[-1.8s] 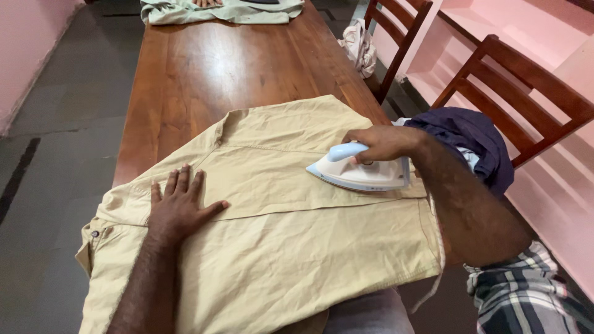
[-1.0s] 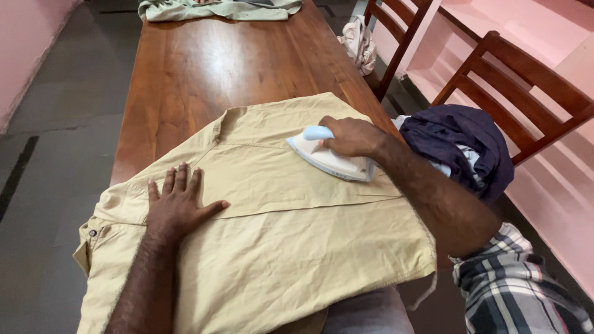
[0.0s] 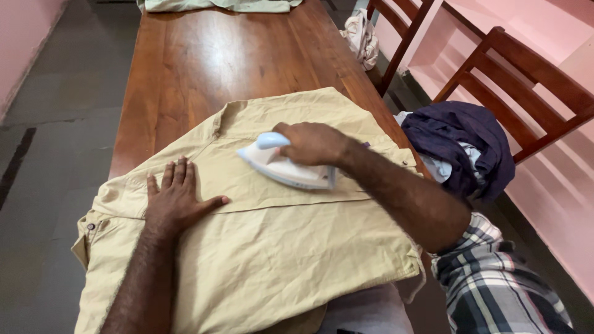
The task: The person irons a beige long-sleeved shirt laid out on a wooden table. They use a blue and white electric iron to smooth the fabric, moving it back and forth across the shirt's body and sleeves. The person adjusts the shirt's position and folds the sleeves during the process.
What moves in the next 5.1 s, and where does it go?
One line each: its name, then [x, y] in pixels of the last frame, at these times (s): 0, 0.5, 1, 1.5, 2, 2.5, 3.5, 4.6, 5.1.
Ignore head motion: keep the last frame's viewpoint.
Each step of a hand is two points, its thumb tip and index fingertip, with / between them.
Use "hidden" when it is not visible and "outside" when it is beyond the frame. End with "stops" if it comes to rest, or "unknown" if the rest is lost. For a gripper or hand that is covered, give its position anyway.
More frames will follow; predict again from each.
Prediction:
blue and white electric iron: [288, 165] [286, 168] [262, 176] [255, 168] [253, 163] [237, 181] [238, 168] [278, 155] [271, 174]
left hand: [228, 200]/[187, 160] [179, 179]/[161, 162] [170, 179]/[153, 162] [169, 180]/[154, 164] [167, 183]/[152, 167] [164, 181]/[154, 166] [162, 183]/[154, 166] [180, 182]/[147, 164] [196, 184]/[179, 162]
right hand: [280, 153]/[277, 136] [277, 153]/[275, 137] [250, 164]/[251, 148] [244, 156]/[245, 143] [242, 151]/[242, 139] [223, 171]/[223, 158] [220, 155]/[224, 140] [268, 142]/[267, 127] [261, 165]/[253, 149]

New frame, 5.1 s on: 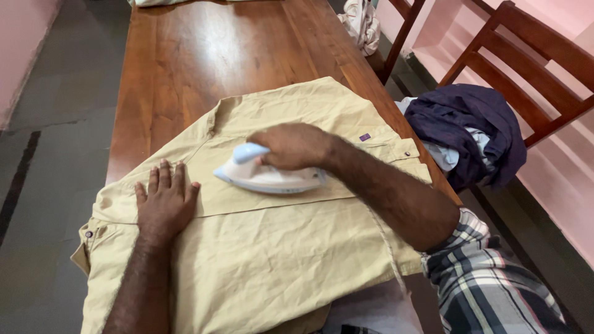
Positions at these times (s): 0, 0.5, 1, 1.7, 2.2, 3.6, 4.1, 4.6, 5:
blue and white electric iron: [270, 173] [314, 144] [329, 165] [373, 168] [338, 172] [288, 164] [279, 169] [261, 169] [271, 151]
left hand: [198, 185]/[179, 163] [209, 188]/[180, 164] [208, 188]/[179, 162] [211, 189]/[180, 164] [211, 188]/[178, 163] [190, 183]/[155, 167] [185, 182]/[158, 167] stops
right hand: [260, 164]/[251, 148] [307, 135]/[302, 120] [323, 157]/[316, 137] [373, 156]/[362, 137] [336, 162]/[327, 146] [279, 152]/[271, 134] [267, 159]/[260, 144] [249, 158]/[243, 143] [256, 138]/[258, 121]

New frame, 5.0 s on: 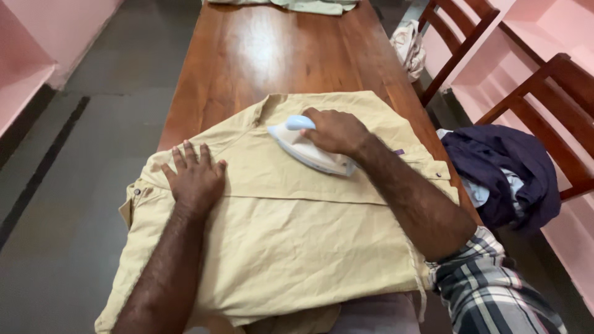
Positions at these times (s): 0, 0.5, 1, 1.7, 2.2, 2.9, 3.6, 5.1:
blue and white electric iron: [312, 148] [313, 160] [333, 161] [354, 152] [318, 139] [317, 130] [325, 119] [390, 119]
left hand: [223, 163]/[203, 143] [222, 163]/[201, 144] [222, 163]/[202, 144] [256, 174]/[239, 146] [263, 179]/[248, 150] [259, 182]/[246, 150] [282, 161]/[263, 134] [290, 162]/[270, 133]
right hand: [302, 133]/[305, 118] [307, 144]/[308, 130] [328, 147]/[325, 132] [351, 136]/[351, 121] [310, 122]/[311, 110] [307, 113]/[312, 104] [315, 103]/[321, 96] [387, 102]/[397, 93]

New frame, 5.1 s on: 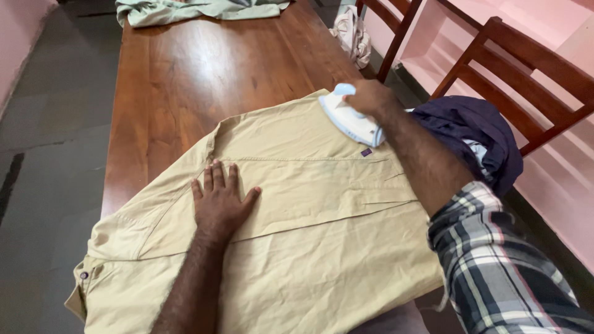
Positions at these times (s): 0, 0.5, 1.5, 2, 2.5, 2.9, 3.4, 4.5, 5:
blue and white electric iron: [352, 118] [323, 122] [313, 131] [335, 114] [286, 138] [329, 110] [343, 140] [334, 149] [359, 126]
right hand: [344, 101]/[353, 90] [313, 104]/[321, 94] [303, 115]/[305, 104] [322, 96]/[330, 85] [274, 123]/[274, 109] [319, 91]/[330, 83] [335, 124]/[335, 109] [326, 136]/[322, 121] [349, 108]/[351, 95]

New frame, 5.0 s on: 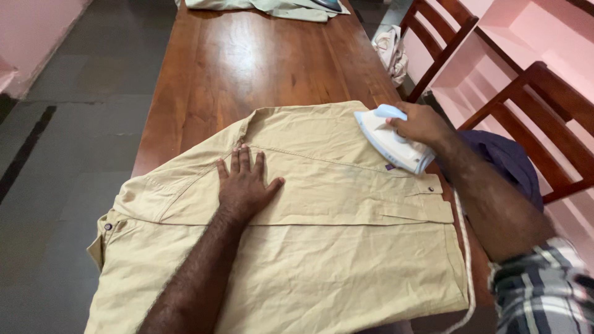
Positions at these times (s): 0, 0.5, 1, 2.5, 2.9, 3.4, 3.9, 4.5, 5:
blue and white electric iron: [394, 141] [372, 148] [364, 148] [365, 132] [302, 139] [343, 132] [382, 136] [360, 183] [365, 182]
left hand: [283, 178]/[258, 148] [282, 178]/[258, 148] [283, 177]/[258, 148] [275, 172]/[240, 144] [275, 171]/[242, 144] [273, 172]/[239, 143] [271, 171]/[238, 143] [269, 168]/[240, 142] [265, 167]/[237, 142]
right hand: [388, 121]/[391, 109] [367, 131]/[371, 116] [360, 129]/[363, 113] [358, 111]/[366, 105] [293, 120]/[296, 107] [335, 113]/[342, 104] [377, 119]/[386, 112] [356, 169]/[356, 150] [366, 168]/[365, 148]

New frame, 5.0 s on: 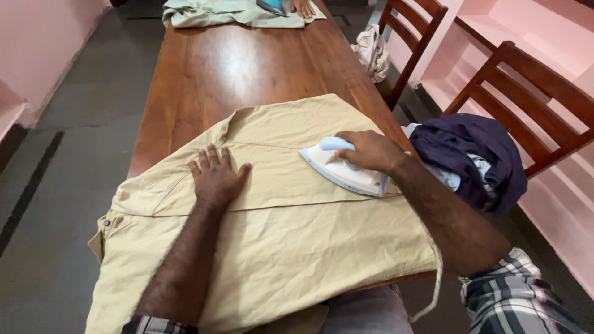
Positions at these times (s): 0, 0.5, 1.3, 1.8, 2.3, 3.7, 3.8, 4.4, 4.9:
blue and white electric iron: [344, 169] [364, 150] [382, 163] [360, 220] [363, 216] [338, 222] stops
left hand: [250, 164]/[223, 145] [252, 167]/[225, 147] [252, 169]/[224, 150] [293, 210]/[295, 181] [294, 208]/[301, 200] [285, 140]/[280, 139] [288, 140]/[282, 139] [183, 151]/[183, 147] [183, 155]/[176, 160]
right hand: [339, 154]/[338, 137] [356, 132]/[362, 123] [372, 152]/[377, 138] [363, 209]/[350, 187] [360, 205]/[352, 181] [297, 164]/[295, 131] [296, 154]/[291, 133] [334, 103]/[328, 100] [335, 114]/[338, 116]

